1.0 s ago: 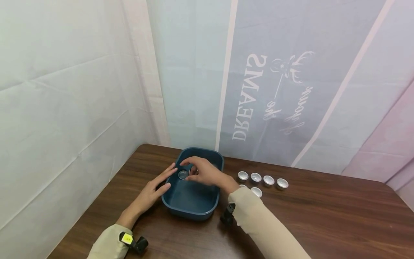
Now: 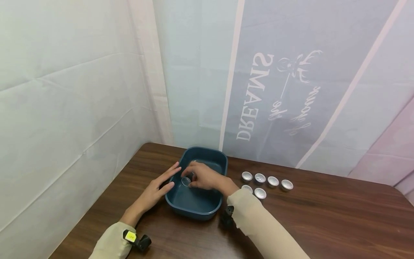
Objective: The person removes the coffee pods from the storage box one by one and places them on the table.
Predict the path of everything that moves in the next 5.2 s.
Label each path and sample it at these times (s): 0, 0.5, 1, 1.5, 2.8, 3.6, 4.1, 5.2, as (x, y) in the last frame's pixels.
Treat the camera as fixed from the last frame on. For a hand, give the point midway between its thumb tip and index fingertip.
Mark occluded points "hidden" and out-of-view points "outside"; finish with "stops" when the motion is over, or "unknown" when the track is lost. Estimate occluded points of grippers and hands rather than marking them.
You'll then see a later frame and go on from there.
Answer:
dark coffee pod with silver lid: (188, 180) (185, 186) (185, 188) (186, 186) (216, 171) (253, 173) (273, 184) (275, 198)
right hand: (186, 183) (185, 190) (186, 191) (187, 187) (219, 171) (256, 173) (278, 183) (280, 198)

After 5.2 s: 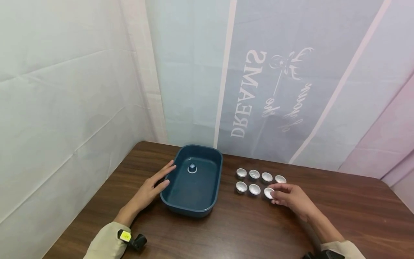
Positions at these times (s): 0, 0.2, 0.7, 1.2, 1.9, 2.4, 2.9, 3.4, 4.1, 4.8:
right hand: (274, 193) (274, 192) (275, 191) (277, 190) (277, 182) (254, 176) (229, 169) (205, 168) (194, 166) (190, 169)

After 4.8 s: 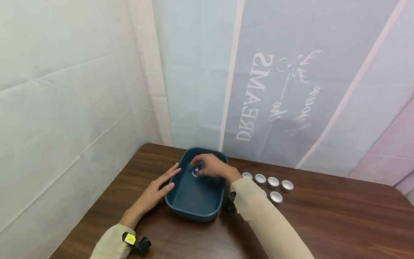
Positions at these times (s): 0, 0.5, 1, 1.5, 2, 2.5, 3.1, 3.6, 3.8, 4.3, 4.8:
blue coffee pod with silver lid: (197, 171) (197, 173) (195, 175) (196, 171) (201, 171) (206, 169) (221, 166) (238, 170) (247, 172) (266, 178) (284, 184)
right hand: (195, 172) (196, 177) (195, 178) (195, 172) (200, 172) (206, 170) (224, 168) (243, 174) (252, 176) (273, 182) (290, 189)

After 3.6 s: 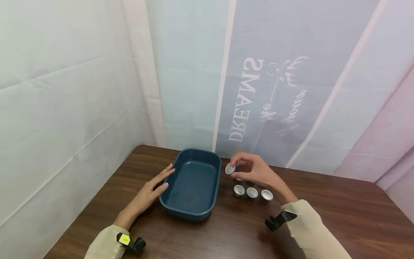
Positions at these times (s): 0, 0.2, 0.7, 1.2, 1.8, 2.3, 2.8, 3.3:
blue coffee pod with silver lid: (231, 169) (239, 171) (257, 176) (273, 182) (285, 191) (281, 197) stops
right hand: (235, 173) (244, 175) (264, 181) (280, 187) (292, 197) (290, 202) stops

